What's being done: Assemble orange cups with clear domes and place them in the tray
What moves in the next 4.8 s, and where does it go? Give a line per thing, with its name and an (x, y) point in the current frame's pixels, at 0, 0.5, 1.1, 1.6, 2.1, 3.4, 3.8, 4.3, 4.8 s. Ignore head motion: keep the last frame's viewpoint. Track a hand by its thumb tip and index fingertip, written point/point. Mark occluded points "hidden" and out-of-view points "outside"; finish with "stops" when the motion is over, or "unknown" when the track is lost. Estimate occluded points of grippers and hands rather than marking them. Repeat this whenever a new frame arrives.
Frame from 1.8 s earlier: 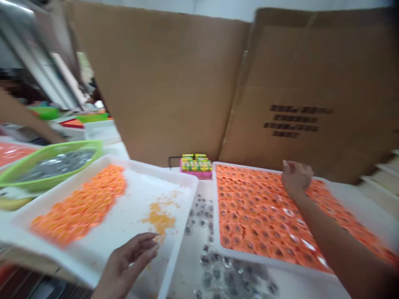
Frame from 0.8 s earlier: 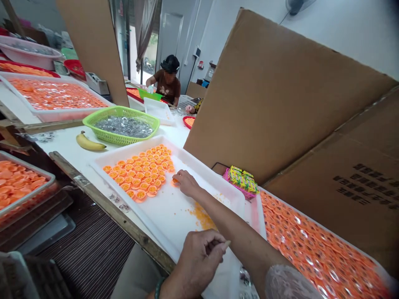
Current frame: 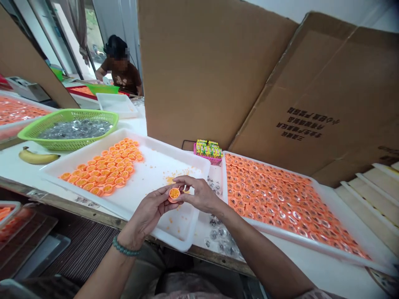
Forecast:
clear plastic dome: hidden hidden hidden hidden hidden hidden (205, 215) (204, 200) (196, 197)
right hand: (176, 198)/(173, 182) (183, 198)/(175, 194) (216, 214)/(211, 217) (205, 207)/(200, 206) (189, 200)/(183, 198) (200, 216)/(199, 214) (205, 215)/(204, 219) (205, 202)/(204, 190) (195, 196)/(196, 187)

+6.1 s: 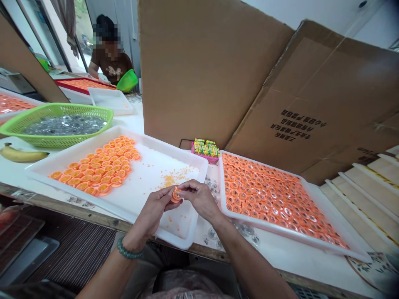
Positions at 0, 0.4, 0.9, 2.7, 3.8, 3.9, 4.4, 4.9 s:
orange cup: (176, 195) (176, 194) (180, 199) (297, 182) hidden hidden hidden hidden
orange cup: (137, 155) (137, 155) (137, 155) hidden hidden (140, 163) (168, 177) (177, 192)
clear plastic dome: (177, 193) (177, 193) (180, 196) (298, 181) hidden hidden hidden hidden
left hand: (179, 190)/(183, 189) (183, 197)/(183, 187) (184, 201)/(187, 191) unknown
right hand: (178, 192)/(177, 188) (179, 193)/(179, 192) (181, 198)/(185, 194) (301, 177)/(306, 179) unknown

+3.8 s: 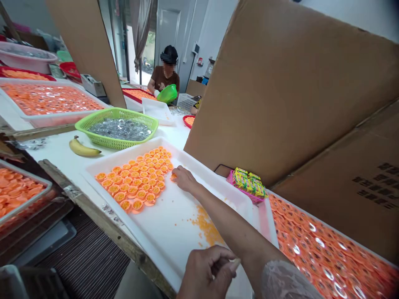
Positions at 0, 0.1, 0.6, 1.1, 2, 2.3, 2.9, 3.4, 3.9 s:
orange cup: hidden (177, 182) (215, 222) (223, 245) (216, 241) (215, 241) (221, 248) (227, 253) (232, 258)
clear plastic dome: hidden hidden hidden hidden hidden hidden (272, 292) (260, 290) (233, 257)
left hand: (237, 262)/(240, 264) (232, 256)/(235, 257) (208, 230)/(204, 215) (233, 250)/(228, 240) (229, 247)/(223, 238) (229, 247)/(223, 238) (234, 251)/(226, 239) (236, 253)/(229, 241) (238, 257)/(237, 244)

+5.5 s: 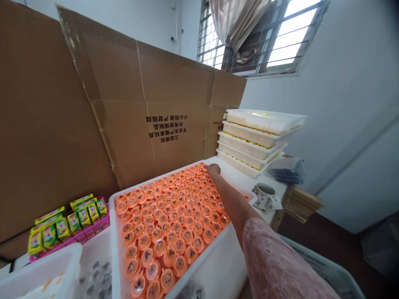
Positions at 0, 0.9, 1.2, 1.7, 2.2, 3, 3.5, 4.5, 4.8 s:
right hand: (207, 164)/(210, 164) (184, 167)/(184, 166) outside unknown

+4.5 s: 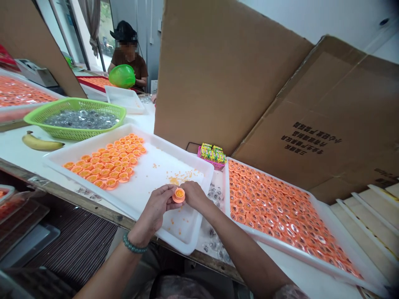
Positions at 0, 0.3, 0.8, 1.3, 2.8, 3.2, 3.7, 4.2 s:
clear plastic dome: hidden hidden hidden hidden (192, 196) (190, 196) (183, 195) (183, 195)
right hand: (182, 193)/(182, 196) (187, 188)/(184, 188) (207, 191)/(203, 188) (208, 217)/(205, 220) (194, 195)/(194, 191) (192, 195)/(191, 191) (190, 193)/(187, 189) (183, 192)/(182, 189)

